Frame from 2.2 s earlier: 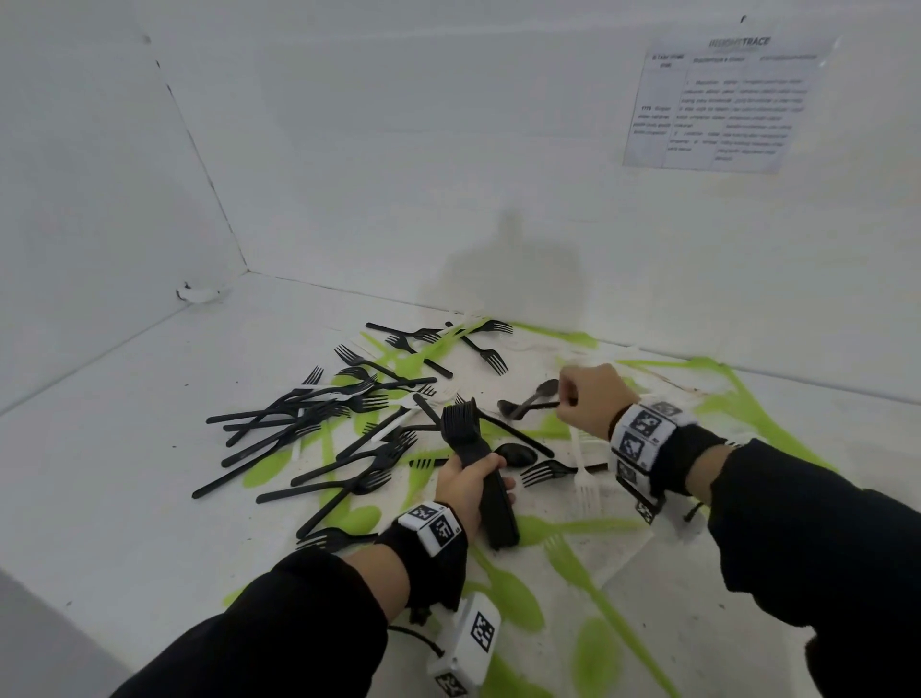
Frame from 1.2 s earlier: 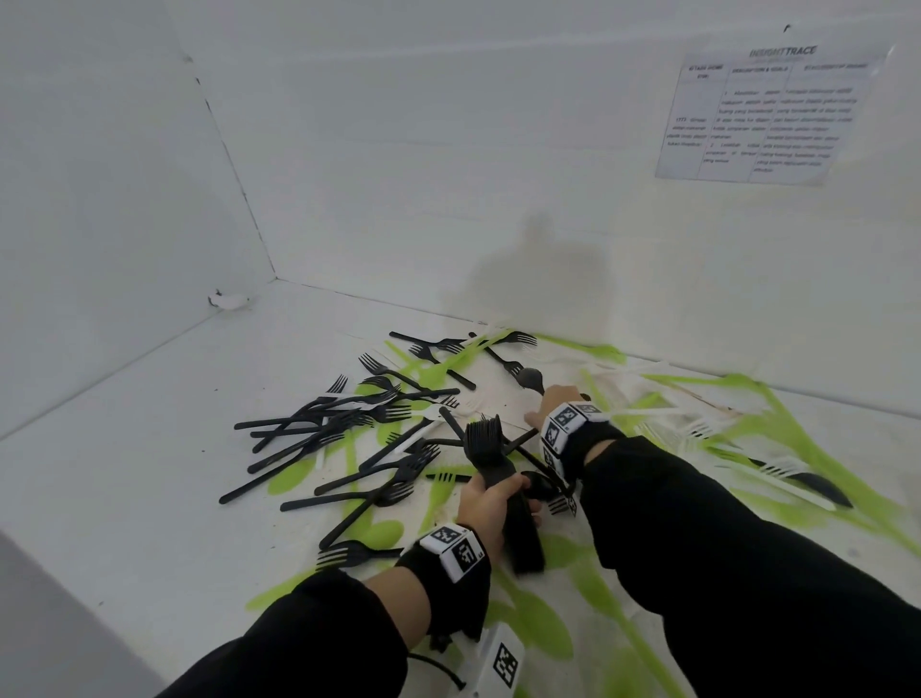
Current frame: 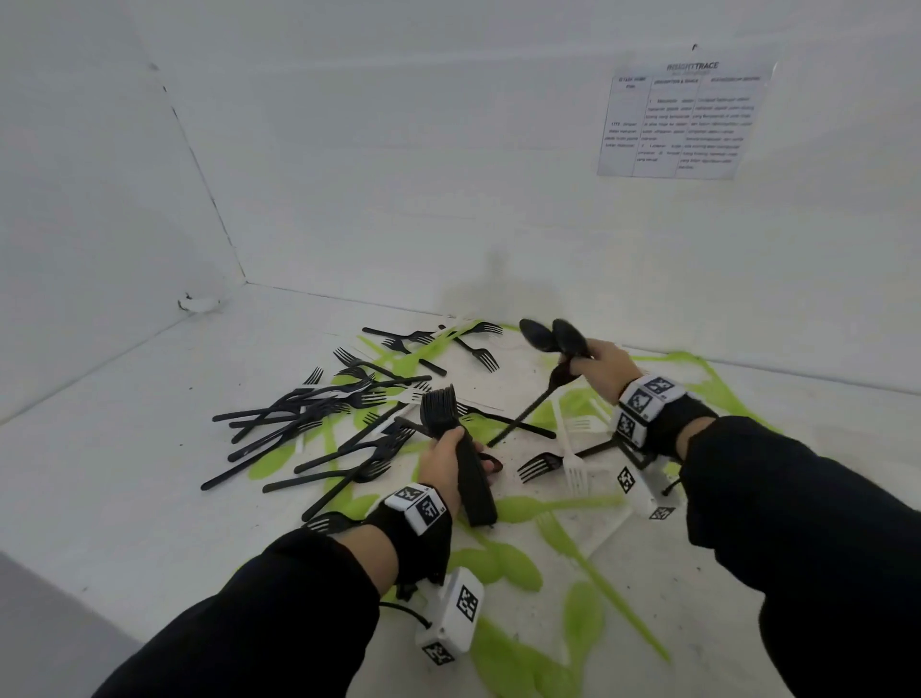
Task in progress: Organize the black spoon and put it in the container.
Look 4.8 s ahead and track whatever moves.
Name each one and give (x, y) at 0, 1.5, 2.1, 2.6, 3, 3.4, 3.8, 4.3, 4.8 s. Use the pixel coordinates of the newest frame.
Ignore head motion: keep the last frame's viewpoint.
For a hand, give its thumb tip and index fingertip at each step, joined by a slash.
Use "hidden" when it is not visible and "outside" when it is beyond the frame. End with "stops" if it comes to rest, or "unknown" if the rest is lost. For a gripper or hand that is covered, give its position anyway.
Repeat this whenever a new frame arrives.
stack of black spoons: (460, 453) (474, 464) (451, 449) (475, 455) (512, 452) (539, 460) (523, 478) (521, 487) (511, 478)
black plastic spoon: (567, 353) (493, 454) (468, 446) (492, 449) hidden hidden hidden hidden hidden
black plastic spoon: (530, 409) hidden hidden hidden hidden (453, 452) stops
black plastic spoon: (706, 427) (706, 427) (706, 427) (706, 427) (706, 427) (706, 427) (706, 427) (702, 447) (712, 421)
left hand: (464, 429)/(469, 439) (485, 445)/(485, 439) (461, 437)/(464, 429) (485, 440)/(491, 435) (525, 436)/(535, 433) (558, 445)/(556, 448) (544, 467)/(534, 463) (544, 476)/(532, 471) (523, 464)/(520, 462)
right hand: (571, 365)/(558, 363) (486, 445)/(479, 442) (462, 440)/(449, 431) (489, 435)/(492, 426) (527, 435)/(526, 427) (700, 417)/(700, 413) (721, 424)/(723, 421) (702, 459)/(697, 436) (734, 405)/(716, 409)

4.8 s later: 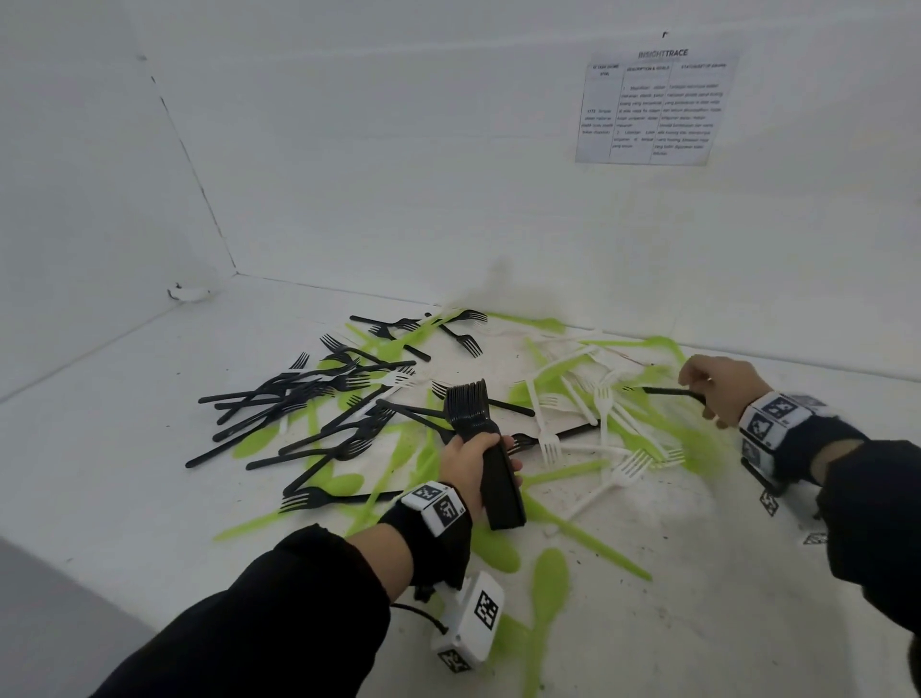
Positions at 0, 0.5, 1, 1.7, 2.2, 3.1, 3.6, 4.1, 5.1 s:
stack of black spoons: (486, 453) (444, 449) (434, 446) (406, 449) (399, 452) (526, 427) (772, 468) outside outside
black plastic spoon: (676, 393) (524, 377) (414, 424) (367, 419) hidden hidden hidden hidden hidden
left hand: (498, 440)/(495, 437) (453, 433)/(453, 429) (441, 420)/(448, 426) (419, 422)/(423, 428) (414, 435)/(415, 431) (537, 448)/(546, 420) (792, 525)/(794, 449) outside/(916, 463) outside/(908, 400)
right hand: (705, 384)/(687, 388) (565, 355)/(555, 337) (446, 393)/(444, 381) (430, 391)/(418, 384) (408, 395)/(405, 391) (500, 402)/(519, 386) (748, 442)/(760, 417) (914, 443)/(912, 423) outside

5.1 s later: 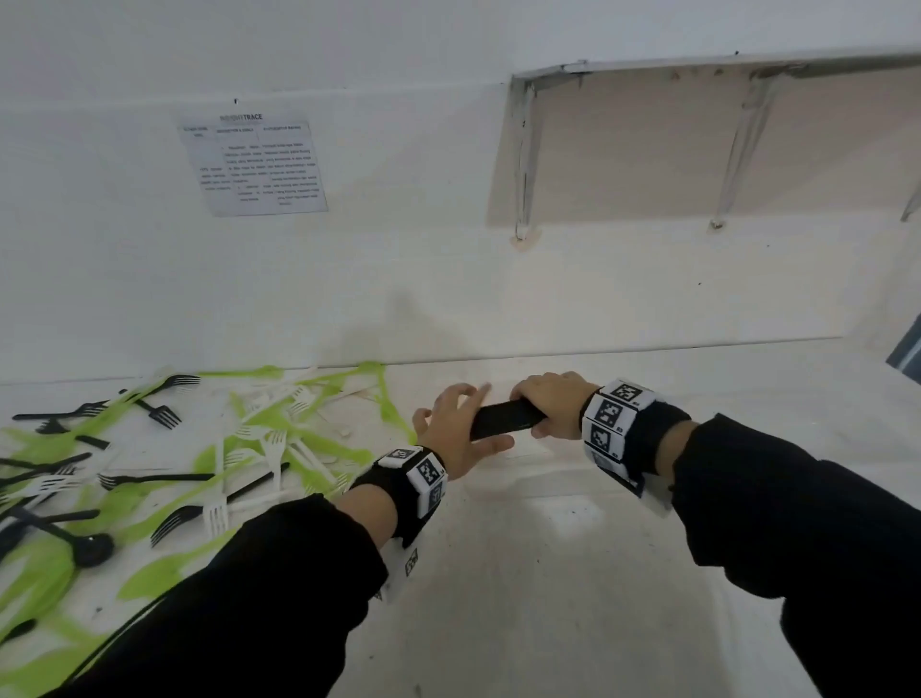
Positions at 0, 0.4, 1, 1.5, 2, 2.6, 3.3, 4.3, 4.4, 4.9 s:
left hand: (511, 436)/(486, 383) (519, 479)/(455, 399) (519, 479)/(454, 403) (516, 481)/(451, 404) (508, 481)/(452, 406) stops
right hand: (528, 427)/(511, 401) (533, 439)/(523, 417) (532, 439)/(523, 420) (534, 435)/(521, 427) (535, 427)/(521, 418) (558, 443)/(539, 433) (536, 429)/(525, 426) (522, 432)/(510, 419) (526, 439)/(513, 415) (549, 451)/(521, 418)

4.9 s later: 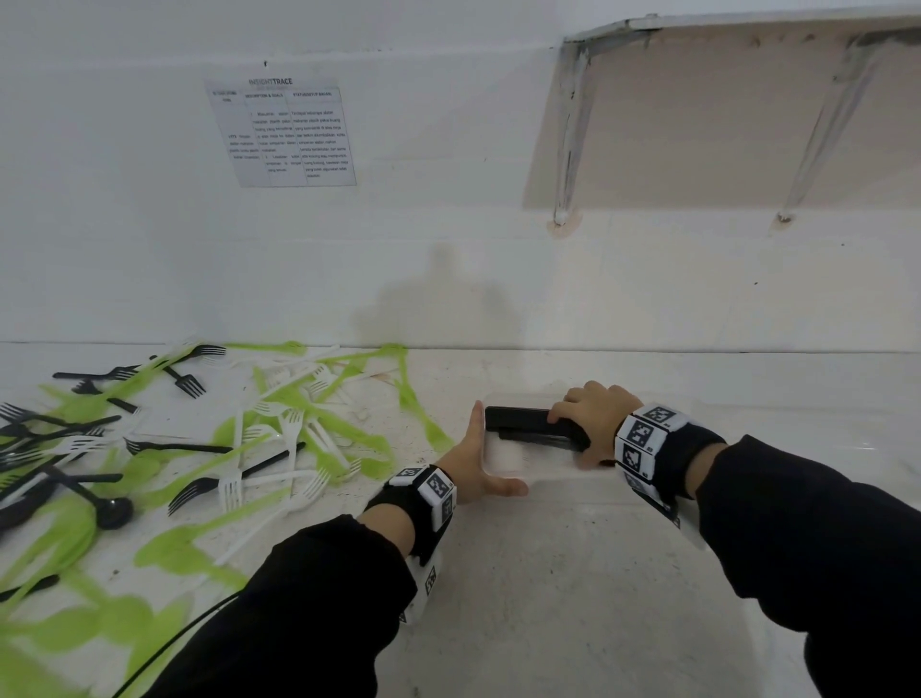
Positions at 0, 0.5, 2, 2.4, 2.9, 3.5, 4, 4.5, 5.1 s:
stack of black spoons: (537, 426) (537, 424) (543, 426) (541, 425) (543, 423) (544, 425) (547, 428) (550, 428) (513, 430)
left hand: (525, 485)/(471, 402) (527, 485)/(472, 401) (523, 486)/(472, 403) (526, 486)/(474, 401) (521, 486)/(472, 403) (524, 486)/(472, 402) (523, 485)/(472, 403) (524, 487)/(472, 404) (354, 470)/(362, 449)
right hand: (572, 455)/(545, 416) (566, 444)/(560, 452) (584, 439)/(568, 414) (577, 441)/(563, 414) (586, 441)/(573, 421) (582, 435)/(577, 421) (578, 453)/(571, 425) (579, 444)/(572, 416) (393, 427)/(385, 431)

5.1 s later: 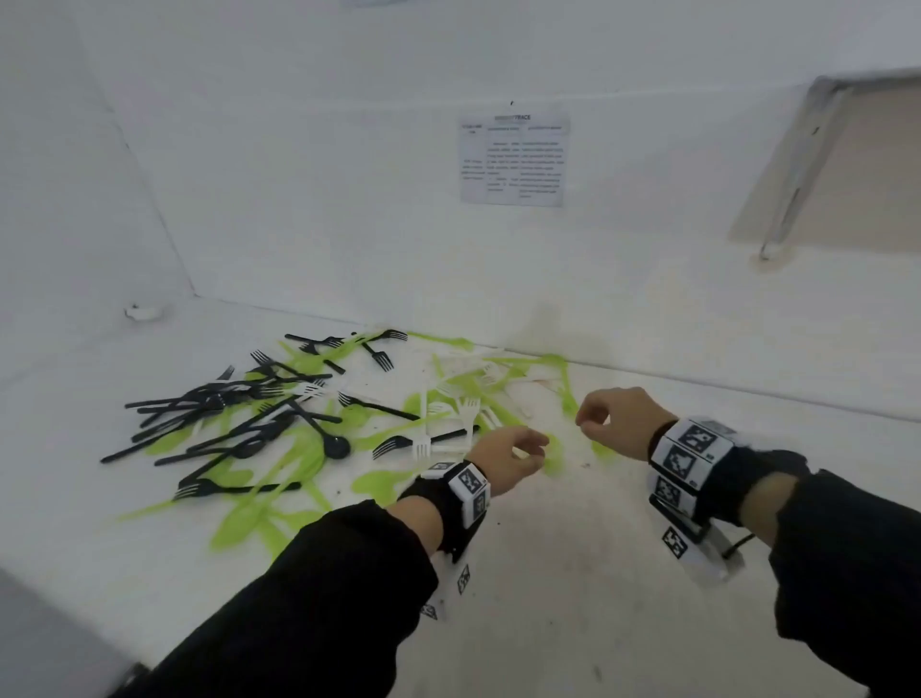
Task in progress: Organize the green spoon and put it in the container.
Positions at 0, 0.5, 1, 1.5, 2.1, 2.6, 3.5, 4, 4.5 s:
stack of black spoons: (691, 457) (647, 452) stops
bunch of green spoons: hidden hidden (310, 441) (329, 423) (290, 360) (305, 396) (308, 432) (277, 437) (273, 447)
green plastic spoon: hidden hidden hidden (365, 402) (370, 329) (310, 394) hidden hidden hidden
green plastic spoon: hidden hidden hidden hidden hidden hidden (339, 422) (335, 446) (316, 394)
left hand: (540, 456)/(544, 440) (298, 445)/(289, 432) (296, 435)/(289, 430) (317, 446)/(310, 428) (268, 356)/(265, 360) (288, 375)/(304, 383) (302, 404)/(325, 434) (274, 422)/(281, 431) (287, 418)/(287, 433)
right hand: (584, 425)/(576, 427) (403, 421)/(394, 419) (350, 423)/(353, 410) (380, 392)/(376, 388) (371, 320)/(358, 313) (296, 368)/(304, 373) (332, 426)/(342, 447) (348, 455)/(356, 441) (302, 364)/(316, 384)

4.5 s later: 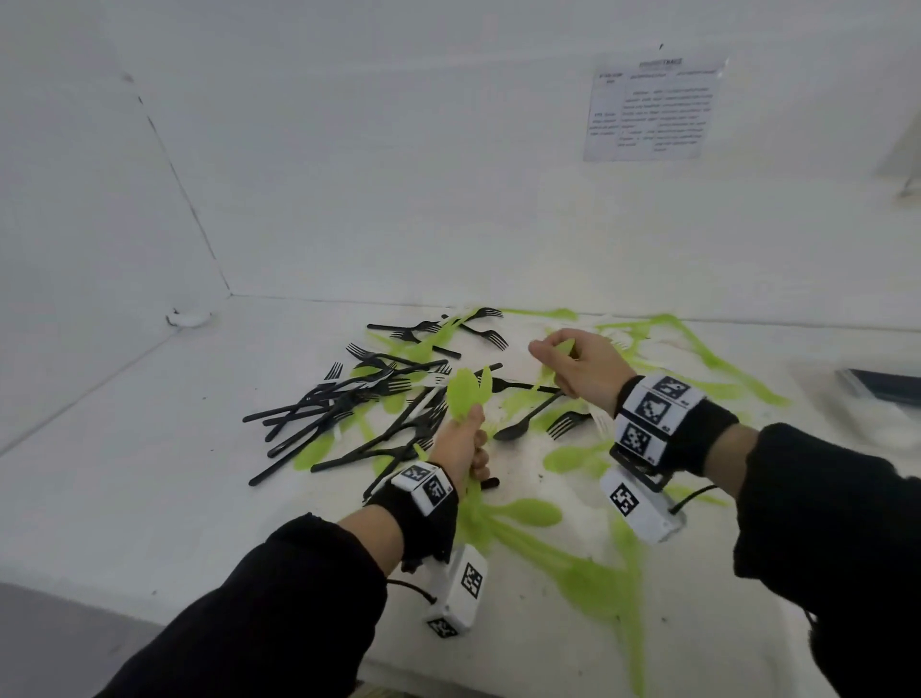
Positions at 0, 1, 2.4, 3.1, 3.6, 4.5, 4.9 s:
bunch of green spoons: (468, 439) (482, 449) (463, 458) (457, 451) (525, 462) (437, 444) (469, 435)
green plastic spoon: (548, 371) (510, 424) hidden hidden hidden hidden hidden
green plastic spoon: hidden hidden (590, 454) (612, 381) (527, 390) hidden hidden
green plastic spoon: (515, 511) (515, 511) (515, 511) (515, 511) (516, 486) (517, 436) (508, 399)
green plastic spoon: hidden hidden hidden hidden hidden (537, 404) (537, 367)
left hand: (480, 406)/(485, 421) (492, 415)/(496, 439) (468, 436)/(484, 445) (460, 425)/(479, 433) (523, 437)/(553, 446) (437, 416)/(456, 420) (475, 413)/(493, 420)
right hand: (526, 341)/(544, 362) (498, 359)/(507, 381) (585, 459)/(594, 458) (607, 401)/(592, 400) (522, 393)/(525, 374) (522, 417)/(525, 417) (503, 377)/(513, 379)

